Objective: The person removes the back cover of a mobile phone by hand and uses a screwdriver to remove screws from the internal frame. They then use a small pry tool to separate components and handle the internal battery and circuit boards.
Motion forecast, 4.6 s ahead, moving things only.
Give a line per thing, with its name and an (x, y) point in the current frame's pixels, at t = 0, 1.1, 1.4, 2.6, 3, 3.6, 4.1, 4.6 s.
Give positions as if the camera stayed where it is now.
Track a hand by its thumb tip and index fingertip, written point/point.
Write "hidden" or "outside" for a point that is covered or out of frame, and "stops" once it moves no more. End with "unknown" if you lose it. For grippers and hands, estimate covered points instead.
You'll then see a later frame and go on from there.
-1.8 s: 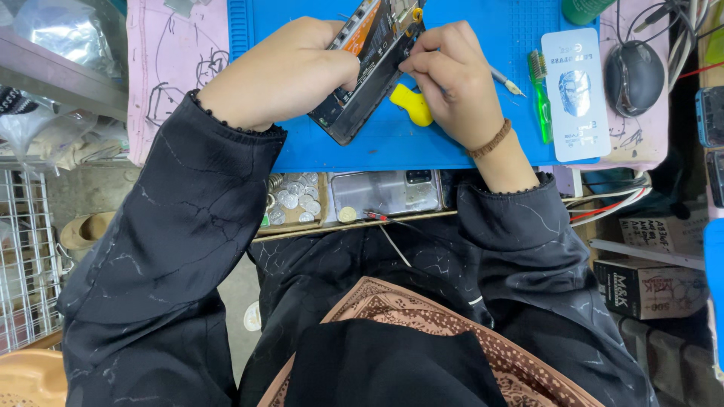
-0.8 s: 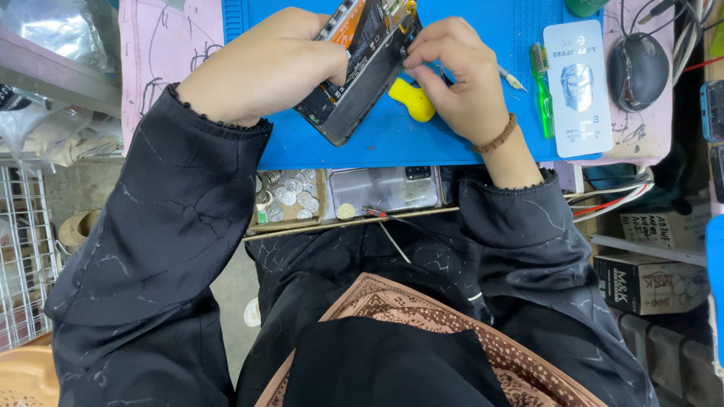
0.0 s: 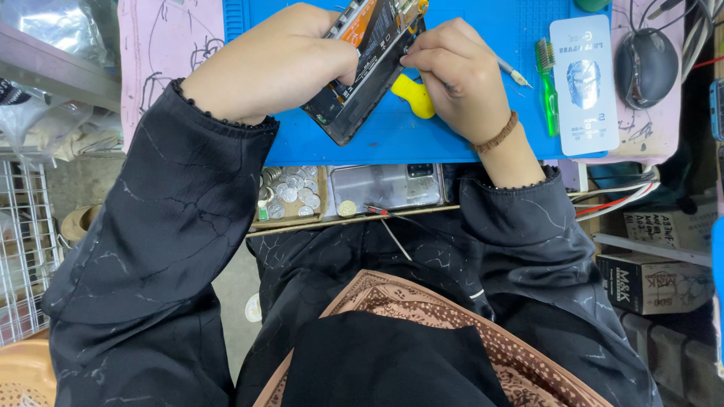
opened phone with exposed battery: (362, 43) (355, 48) (357, 48) (343, 30) (358, 35) (367, 38) (374, 42) (379, 46)
black phone back cover: (376, 84) (373, 85) (376, 88) (350, 82) (360, 75) (366, 95) (371, 100) (375, 102)
left hand: (345, 66)/(339, 77) (341, 67)/(340, 66) (338, 68)/(333, 63) (320, 76)/(331, 82) (325, 83)/(336, 97) (335, 86)/(350, 100) (340, 90)/(345, 107) (342, 88)/(351, 103)
right hand: (420, 64)/(409, 60) (421, 69)/(412, 69) (419, 69)/(412, 65) (366, 160)/(366, 151) (392, 113)/(383, 105) (408, 101)/(394, 84) (405, 111)/(394, 98) (417, 108)/(404, 98)

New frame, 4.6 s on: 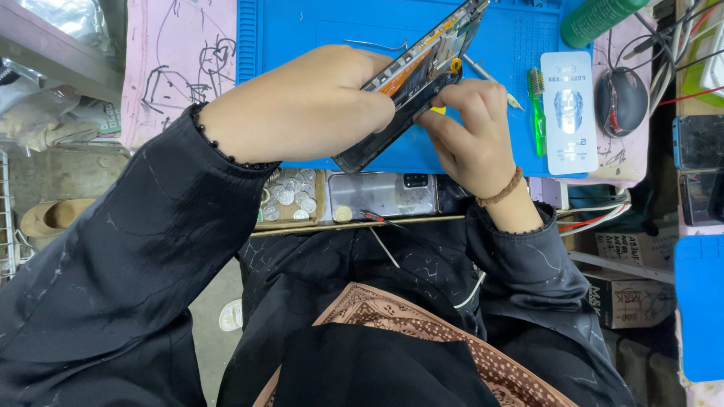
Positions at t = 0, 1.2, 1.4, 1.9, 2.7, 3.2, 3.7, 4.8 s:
opened phone with exposed battery: (416, 72) (413, 76) (416, 77) (379, 75) (361, 88) (361, 94) (362, 98) (346, 93)
black phone back cover: (398, 122) (397, 125) (391, 132) (407, 116) (406, 121) (411, 128) (413, 124) (400, 110)
left hand: (378, 109)/(382, 123) (381, 116)/(384, 129) (382, 117)/(371, 132) (355, 110)/(355, 118) (341, 129)/(357, 118) (340, 135)/(366, 116) (341, 138)/(367, 121) (330, 130)/(344, 120)
right hand: (431, 128)/(423, 119) (441, 117)/(437, 109) (437, 116)/(429, 113) (437, 120)/(437, 108) (390, 152)/(395, 98) (410, 148)/(414, 104) (402, 161)/(397, 127) (429, 165)/(436, 166)

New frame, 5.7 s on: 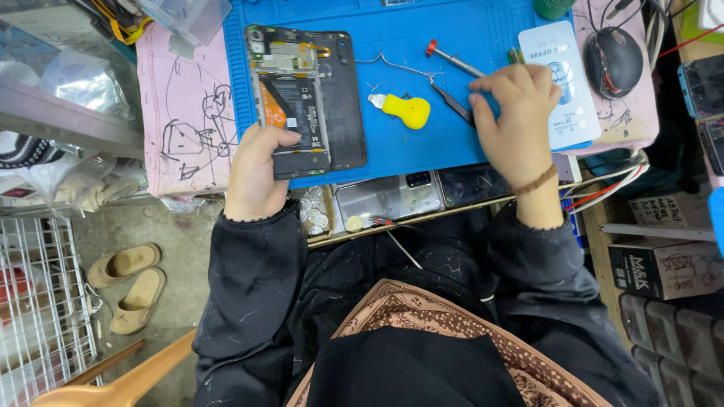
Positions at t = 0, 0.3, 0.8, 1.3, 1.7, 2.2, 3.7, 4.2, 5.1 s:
opened phone with exposed battery: (288, 102) (259, 90) (280, 87) (276, 91) (282, 91) (282, 92) (288, 95) (289, 96) (292, 100)
black phone back cover: (340, 99) (314, 81) (334, 80) (330, 82) (333, 82) stops
red-capped precision screwdriver: (463, 66) (470, 59) outside outside outside (398, 3) (274, 94) (286, 93) (286, 93)
left hand: (287, 134)/(287, 123) (265, 118)/(270, 103) (279, 117)/(286, 95) (277, 120)/(285, 97) (283, 121)/(288, 109) (281, 122)/(283, 113) (290, 126)/(303, 107) stops
right hand: (477, 104)/(475, 95) (473, 78)/(471, 55) (488, 21)/(496, 15) outside (421, 2)/outside (424, 1)/outside (346, 105)/(367, 48) (354, 105)/(377, 51) (356, 98)/(381, 48)

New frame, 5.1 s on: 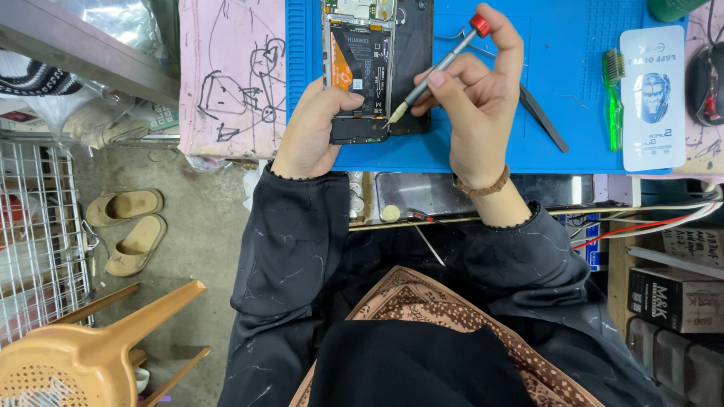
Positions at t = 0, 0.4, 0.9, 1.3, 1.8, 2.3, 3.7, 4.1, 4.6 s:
red-capped precision screwdriver: (438, 70) (399, 86) (391, 85) (428, 83) (442, 83) stops
right hand: (436, 75)/(482, 19) (399, 98)/(447, 35) (390, 94)/(438, 34) (425, 86)/(471, 35) (442, 84)/(489, 36) (438, 85)/(486, 37) stops

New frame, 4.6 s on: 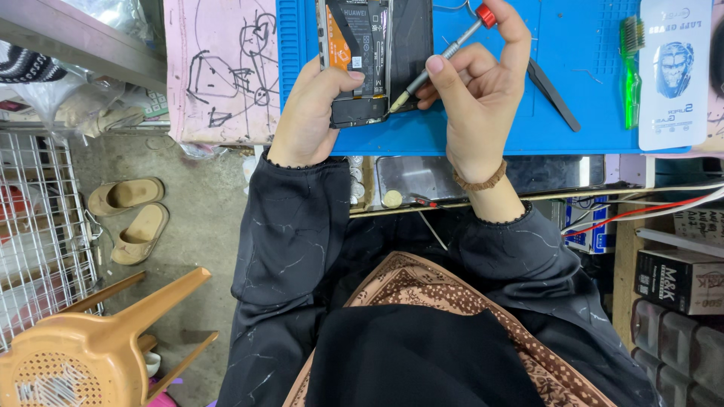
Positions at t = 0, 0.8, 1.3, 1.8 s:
red-capped precision screwdriver: (441, 61) (426, 110) (436, 108) (422, 127)
left hand: (353, 77)/(373, 54) (348, 66)/(368, 54) (344, 53)/(361, 49) (344, 54)/(357, 51)
right hand: (435, 62)/(490, 12) (419, 118)/(477, 89) (427, 117)/(490, 93) (415, 127)/(461, 128)

